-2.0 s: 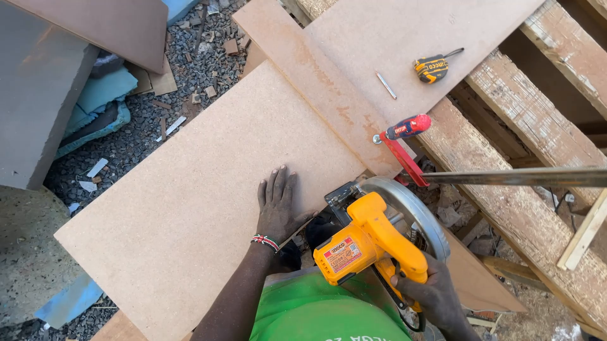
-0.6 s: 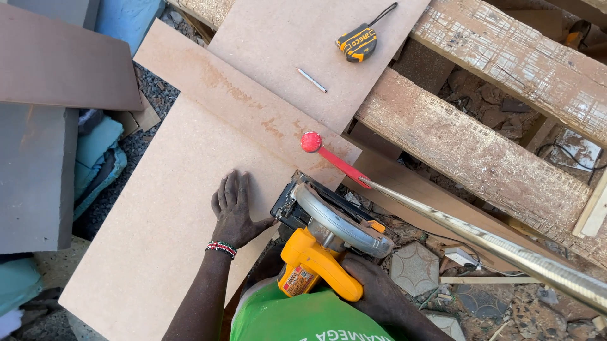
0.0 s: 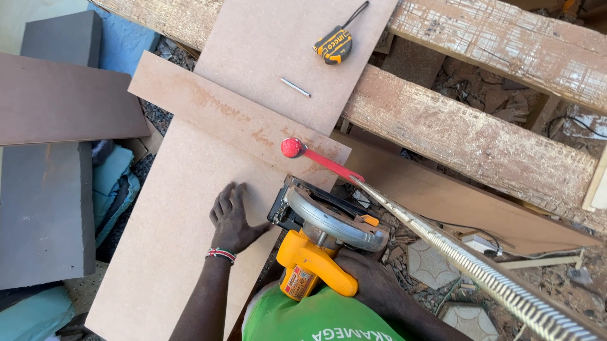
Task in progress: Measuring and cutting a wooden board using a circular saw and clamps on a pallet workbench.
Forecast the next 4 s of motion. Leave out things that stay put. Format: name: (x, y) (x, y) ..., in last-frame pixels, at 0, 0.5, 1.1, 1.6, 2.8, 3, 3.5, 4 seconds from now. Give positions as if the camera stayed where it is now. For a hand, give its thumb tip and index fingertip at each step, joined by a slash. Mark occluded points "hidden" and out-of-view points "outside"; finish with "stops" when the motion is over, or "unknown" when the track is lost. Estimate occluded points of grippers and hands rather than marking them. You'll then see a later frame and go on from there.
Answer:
yellow circular saw: (321, 242) (316, 252) (329, 258) (326, 257) (324, 261) (324, 265) (325, 255) (324, 255)
left hand: (272, 227)/(243, 186) (411, 261)/(418, 241) (405, 247)/(379, 222) (408, 243)/(379, 220) (395, 238)/(359, 219) (392, 233)/(357, 219) stops
right hand: (328, 285)/(326, 268) (334, 285)/(323, 262) (370, 283)/(368, 259) (357, 259)/(360, 249) (371, 273)/(357, 274) (369, 276)/(354, 277) (364, 267)/(365, 263) (358, 253)/(365, 267)

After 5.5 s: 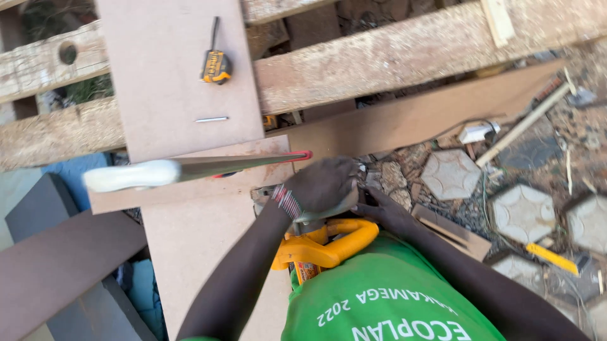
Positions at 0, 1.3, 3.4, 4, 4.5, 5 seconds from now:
yellow circular saw: (318, 237) (317, 226) hidden hidden (218, 242) (173, 247)
left hand: (357, 181)/(357, 168) (273, 238)/(244, 233) (169, 275)/(180, 288) (157, 281)/(169, 286) (168, 275)/(181, 284) (168, 271)/(183, 283)
right hand: (348, 208)/(355, 188) (351, 267)/(338, 247) unknown

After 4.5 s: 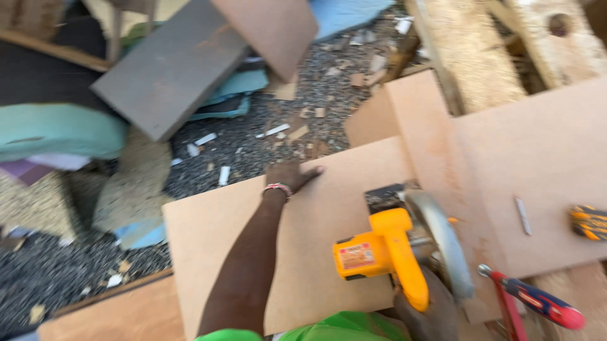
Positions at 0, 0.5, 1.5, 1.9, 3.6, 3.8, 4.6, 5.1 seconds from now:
yellow circular saw: (398, 248) (393, 205) (370, 214) (425, 327) outside outside outside hidden
short cut MDF panel: hidden hidden (265, 204) (300, 211) hidden (284, 214) (261, 249) (272, 185)
left hand: (324, 169)/(300, 170) (327, 168)/(302, 173) (292, 146)/(267, 154) (302, 149)/(272, 151) unknown
right hand: (398, 291)/(396, 270) (385, 238)/(391, 236) (389, 240)/(396, 240) outside outside outside outside (334, 234)/(336, 206)

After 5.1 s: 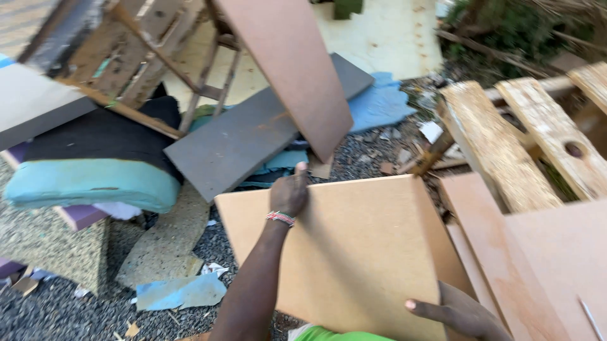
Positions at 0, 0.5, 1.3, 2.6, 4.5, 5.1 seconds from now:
short cut MDF panel: (346, 251) (384, 199) (390, 127) (325, 104) stops
left hand: (303, 164)/(302, 194) (350, 103)/(354, 130) (284, 188)/(288, 184) (264, 140)/(266, 156) unknown
right hand: (409, 304)/(400, 278) (412, 233)/(407, 225) (388, 104)/(391, 107) (345, 118)/(348, 127) outside outside

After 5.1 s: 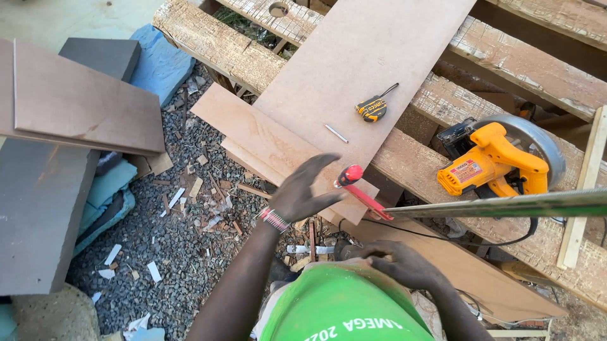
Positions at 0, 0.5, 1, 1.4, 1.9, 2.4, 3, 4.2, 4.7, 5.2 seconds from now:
red-jawed bar clamp: (403, 211) (411, 207) (391, 209) (388, 206) (400, 207) (415, 206) (407, 208) outside outside outside
left hand: (341, 194)/(337, 161) (373, 170)/(382, 169) (382, 176)/(387, 174) (376, 180)/(383, 181) (364, 163)/(368, 162) (371, 167)/(377, 161) (366, 159)/(367, 151) (304, 184)/(279, 182) unknown
right hand: (368, 258)/(360, 257) (321, 259)/(310, 237) (361, 272)/(369, 261) (374, 220)/(390, 202) (375, 204)/(362, 194) (374, 206)/(366, 193) (376, 228)/(363, 199) (605, 183)/(595, 182) outside outside

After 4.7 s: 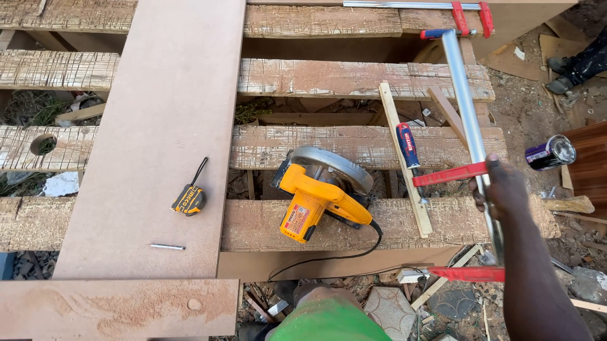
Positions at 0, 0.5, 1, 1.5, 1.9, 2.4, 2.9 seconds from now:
red-jawed bar clamp: (476, 170) (438, 180) (405, 187) stops
long MDF board: (169, 123) (169, 123) (160, 149) (167, 149) (112, 240) (111, 255) (109, 236)
narrow MDF guide strip: (119, 308) (119, 308) (119, 308) (115, 311) (92, 318) (88, 301) (93, 255)
right hand: (491, 156)/(475, 173) (435, 180)/(441, 178) (221, 313)/(215, 272) outside/(155, 315) outside/(132, 321) outside/(129, 298) (143, 291)/(145, 244)

